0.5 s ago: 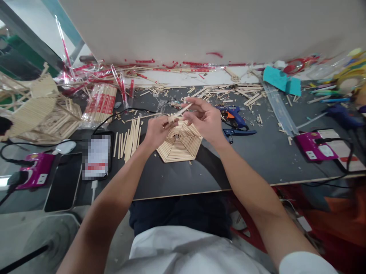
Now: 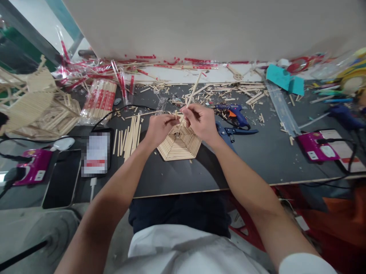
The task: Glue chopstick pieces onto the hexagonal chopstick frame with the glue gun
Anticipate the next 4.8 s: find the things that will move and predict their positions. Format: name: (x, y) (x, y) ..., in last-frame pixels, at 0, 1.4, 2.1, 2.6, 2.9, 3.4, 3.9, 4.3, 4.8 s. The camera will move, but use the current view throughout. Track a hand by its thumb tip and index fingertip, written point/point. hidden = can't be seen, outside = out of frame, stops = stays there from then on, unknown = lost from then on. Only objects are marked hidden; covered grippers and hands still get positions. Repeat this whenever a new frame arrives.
long wooden chopstick: (192, 94) hidden (179, 97) (176, 97) (177, 96) (181, 98) (192, 91) (185, 109) (185, 108)
short chopstick pieces: (178, 116) hidden (176, 113) (174, 114) (175, 113) (177, 115) (177, 122) (177, 130) (178, 132)
right hand: (183, 110)/(180, 115) (192, 133)/(180, 128) (175, 116)/(175, 119) (174, 118)/(174, 119) (174, 118)/(175, 119) (173, 117)/(175, 119) (178, 112)/(180, 114) (177, 116)/(181, 119) (177, 118)/(182, 122)

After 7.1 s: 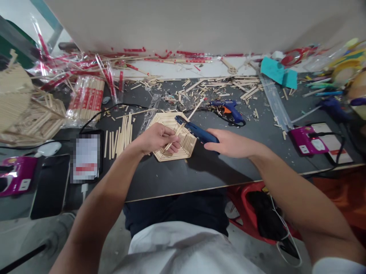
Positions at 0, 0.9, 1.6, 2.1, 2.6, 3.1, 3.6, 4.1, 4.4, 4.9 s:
blue-handled cutters: (199, 132) (195, 132) (196, 134) (205, 136) (223, 138) stops
short chopstick pieces: (170, 143) (168, 143) (168, 144) (158, 137) (166, 115) (167, 112) (163, 108) (165, 111) stops
chopstick offcut: hidden hidden hidden hidden hidden (183, 94) (177, 100) (169, 108) (167, 110) hidden
left hand: (182, 140)/(180, 145) (178, 139)/(178, 144) (183, 143)/(177, 148) (171, 132)/(168, 137) (169, 118)/(171, 124) (168, 118)/(170, 120) (165, 115)/(168, 118) (165, 117)/(166, 125) (164, 117)/(166, 124) (164, 117)/(168, 122)
right hand: (205, 145)/(207, 144) (193, 140)/(207, 146) (195, 142)/(202, 146) (205, 143)/(214, 142) (210, 128)/(209, 125) (187, 98)/(185, 104) (179, 94)/(174, 92) (168, 112)/(170, 111) (165, 113)/(166, 114) (166, 114)/(166, 114)

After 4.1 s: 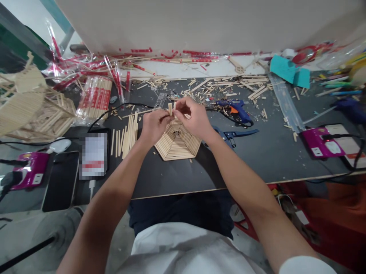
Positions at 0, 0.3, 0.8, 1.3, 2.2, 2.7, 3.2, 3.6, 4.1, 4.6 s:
short chopstick pieces: (170, 110) (170, 110) (171, 110) (172, 109) (173, 107) (179, 116) (180, 118) (180, 118) (178, 118) (175, 101)
long wooden chopstick: hidden hidden hidden hidden hidden hidden hidden hidden (135, 131) (193, 97)
left hand: (170, 116)/(171, 124) (169, 117)/(171, 123) (169, 116)/(173, 121) (172, 116)/(174, 119) (172, 115)/(168, 125) (113, 143)/(108, 145) unknown
right hand: (173, 111)/(175, 110) (171, 113)/(171, 114) (172, 113)/(171, 114) (171, 112)/(172, 113) (172, 112)/(172, 113) (177, 117)/(173, 119) (177, 117)/(175, 120) (177, 118)/(175, 121) (173, 119)/(172, 122) (178, 110)/(177, 111)

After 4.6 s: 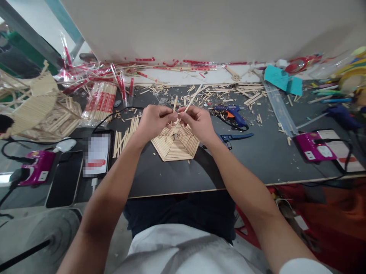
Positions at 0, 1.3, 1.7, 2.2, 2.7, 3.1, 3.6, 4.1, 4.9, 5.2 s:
short chopstick pieces: (176, 105) (176, 111) (176, 111) (176, 112) (175, 112) (175, 111) (175, 113) (176, 122) (171, 137) (170, 137)
long wooden chopstick: (192, 101) (178, 92) (180, 92) (179, 91) (177, 94) (178, 92) (179, 92) (181, 94) (176, 111) (177, 111)
left hand: (178, 115)/(177, 121) (172, 119)/(178, 122) (171, 119)/(179, 120) (170, 120)/(178, 121) (173, 120)/(178, 123) (174, 120)/(178, 122) (171, 121)/(178, 122) (180, 122)/(180, 127) (181, 130)/(176, 136) (182, 132)/(177, 137)
right hand: (178, 113)/(178, 114) (174, 112)/(173, 113) (174, 112)/(174, 113) (174, 113)/(174, 114) (174, 113)/(174, 114) (174, 112)/(174, 113) (174, 114)/(175, 115) (174, 112)/(176, 115) (223, 159)/(226, 136) (235, 151)/(232, 146)

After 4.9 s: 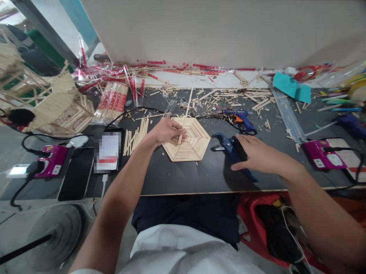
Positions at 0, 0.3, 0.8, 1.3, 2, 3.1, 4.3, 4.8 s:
blue-handled cutters: (233, 150) (238, 145) (218, 131) (210, 130) (212, 132) (206, 138) (248, 140) (248, 140)
short chopstick pieces: (180, 138) (180, 138) (183, 143) (184, 145) (183, 146) (181, 154) (179, 118) (179, 117)
long wooden chopstick: (187, 113) (189, 113) (192, 119) (195, 125) (195, 126) (192, 131) hidden hidden
left hand: (191, 132)/(186, 137) (192, 133)/(186, 139) (195, 138)/(188, 143) (197, 142)/(189, 147) (194, 143)/(189, 148) (193, 151)/(186, 157) (181, 125)/(180, 126) (182, 122)/(184, 122)
right hand: (230, 162)/(234, 140) (243, 155)/(239, 151) (218, 144)/(219, 145) (212, 144)/(215, 144) (209, 143)/(213, 146) (202, 145)/(210, 148) (209, 117)/(200, 119) (197, 110)/(194, 113)

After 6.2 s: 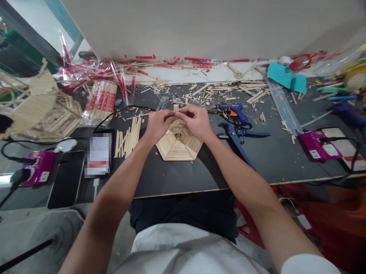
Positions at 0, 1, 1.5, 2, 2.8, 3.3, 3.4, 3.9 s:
short chopstick pieces: (176, 110) (176, 110) (175, 109) (175, 110) (176, 112) (176, 110) (176, 110) (179, 116)
left hand: (172, 117)/(177, 118) (171, 118)/(177, 118) (173, 118)/(176, 119) (170, 118)/(176, 120) (170, 119)/(176, 121) (173, 117)/(176, 122) (172, 117)/(176, 122) (182, 121)/(183, 128)

